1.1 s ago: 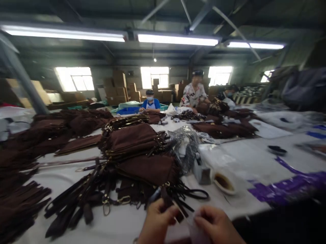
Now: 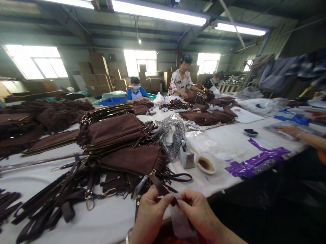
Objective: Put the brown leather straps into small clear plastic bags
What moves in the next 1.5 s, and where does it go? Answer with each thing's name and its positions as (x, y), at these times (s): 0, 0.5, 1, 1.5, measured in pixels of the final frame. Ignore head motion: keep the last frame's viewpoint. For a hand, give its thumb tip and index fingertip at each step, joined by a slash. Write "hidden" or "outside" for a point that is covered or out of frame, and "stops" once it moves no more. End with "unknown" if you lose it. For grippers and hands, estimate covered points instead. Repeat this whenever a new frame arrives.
small clear plastic bag: (181, 220) (179, 221) (177, 220) (174, 215)
left hand: (172, 194)/(172, 193) (168, 193)/(168, 193) (173, 200)/(174, 200) (166, 186)/(168, 186)

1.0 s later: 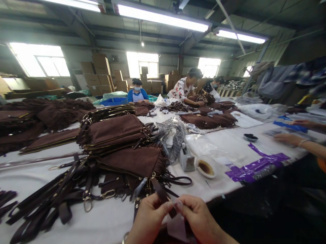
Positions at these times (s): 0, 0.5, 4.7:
small clear plastic bag: (177, 224) (174, 219) (164, 196)
left hand: (174, 204)/(175, 204) (167, 189)/(168, 189) (154, 175)/(157, 177)
right hand: (175, 203)/(176, 214) (174, 207)/(175, 216) (155, 169)/(156, 180)

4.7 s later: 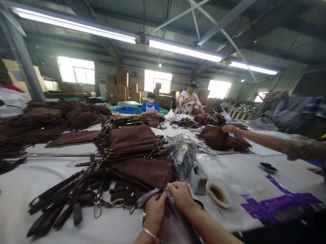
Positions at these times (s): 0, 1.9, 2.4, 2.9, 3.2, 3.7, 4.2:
brown leather strap with gold clasp: (176, 211) (180, 217) (182, 215) (183, 217) (183, 220) (182, 220) (183, 231)
small clear plastic bag: (177, 216) (179, 214) (181, 213) (182, 216) (182, 218) (181, 219) (183, 231)
left hand: (169, 190)/(170, 194) (169, 194)/(168, 198) (171, 195)/(170, 192) (168, 194)/(167, 200) (168, 195)/(166, 200) unknown
right hand: (169, 184)/(169, 196) (179, 227)/(185, 238) (182, 223)/(187, 233) (183, 223)/(188, 234) (182, 225)/(188, 236) (173, 204)/(178, 214) (166, 196)/(169, 200)

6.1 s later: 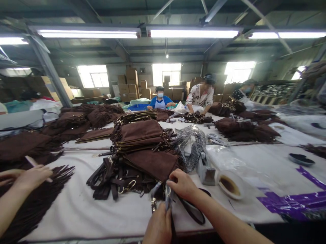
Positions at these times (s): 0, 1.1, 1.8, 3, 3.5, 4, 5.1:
brown leather strap with gold clasp: (169, 211) (161, 216) (164, 208) hidden hidden (164, 197) (163, 207)
small clear plastic bag: (168, 205) (160, 216) (163, 204) hidden hidden (166, 191) (162, 203)
right hand: (170, 181)/(171, 182) (167, 195)/(165, 196) (165, 193)/(165, 198) (208, 161)/(208, 164) (211, 168)/(211, 172) (207, 186)/(206, 191) (165, 197)/(167, 199)

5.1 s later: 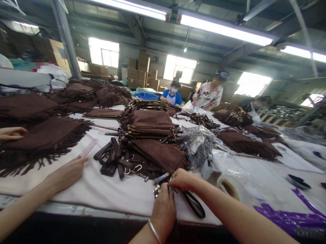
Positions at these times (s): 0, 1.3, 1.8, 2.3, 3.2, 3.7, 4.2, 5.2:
brown leather strap with gold clasp: (170, 195) (169, 202) (175, 202) (195, 205) (194, 205) (192, 206) (190, 207) (187, 207)
small clear plastic bag: (170, 191) (170, 199) (175, 197) (196, 209) (195, 209) (194, 209) (192, 211) (188, 208)
left hand: (171, 191)/(173, 189) (174, 189)/(171, 192) (176, 189)/(178, 191) (180, 187)/(180, 189) (178, 186)/(179, 190) (179, 184)/(178, 190) (178, 185)/(177, 192) (180, 190)/(184, 191)
right hand: (173, 186)/(175, 188) (176, 189)/(176, 187) (176, 186)/(175, 196) (185, 181)/(183, 188) (183, 182)/(182, 191) (181, 183)/(181, 192) (180, 184)/(180, 193) (177, 185)/(180, 197)

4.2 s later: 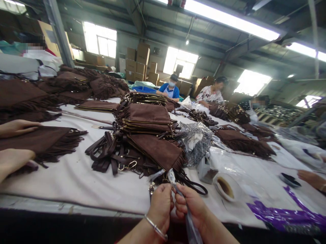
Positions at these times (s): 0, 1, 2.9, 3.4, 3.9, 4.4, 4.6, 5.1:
brown leather strap with gold clasp: (185, 207) (182, 207) hidden (196, 194) (205, 195) (209, 206) (209, 206) (206, 206)
small clear plastic bag: (187, 211) (183, 208) hidden (194, 187) (203, 187) (207, 196) (207, 196) (205, 199)
brown fringed suede pouch: (157, 151) (157, 151) (163, 155) (169, 152) (169, 150) (167, 152) stops
left hand: (174, 184)/(172, 190) (176, 190)/(180, 190) (168, 156)/(166, 154) (179, 152)/(180, 153) (180, 150)/(180, 149) (179, 153)/(179, 153) stops

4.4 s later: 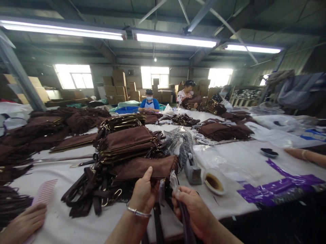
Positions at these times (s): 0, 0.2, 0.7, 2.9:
brown fringed suede pouch: (146, 169) (145, 170) (146, 170) (151, 164)
left hand: (154, 168)/(155, 167) (153, 168)/(155, 167) (154, 168)/(155, 167) (150, 149)/(151, 150)

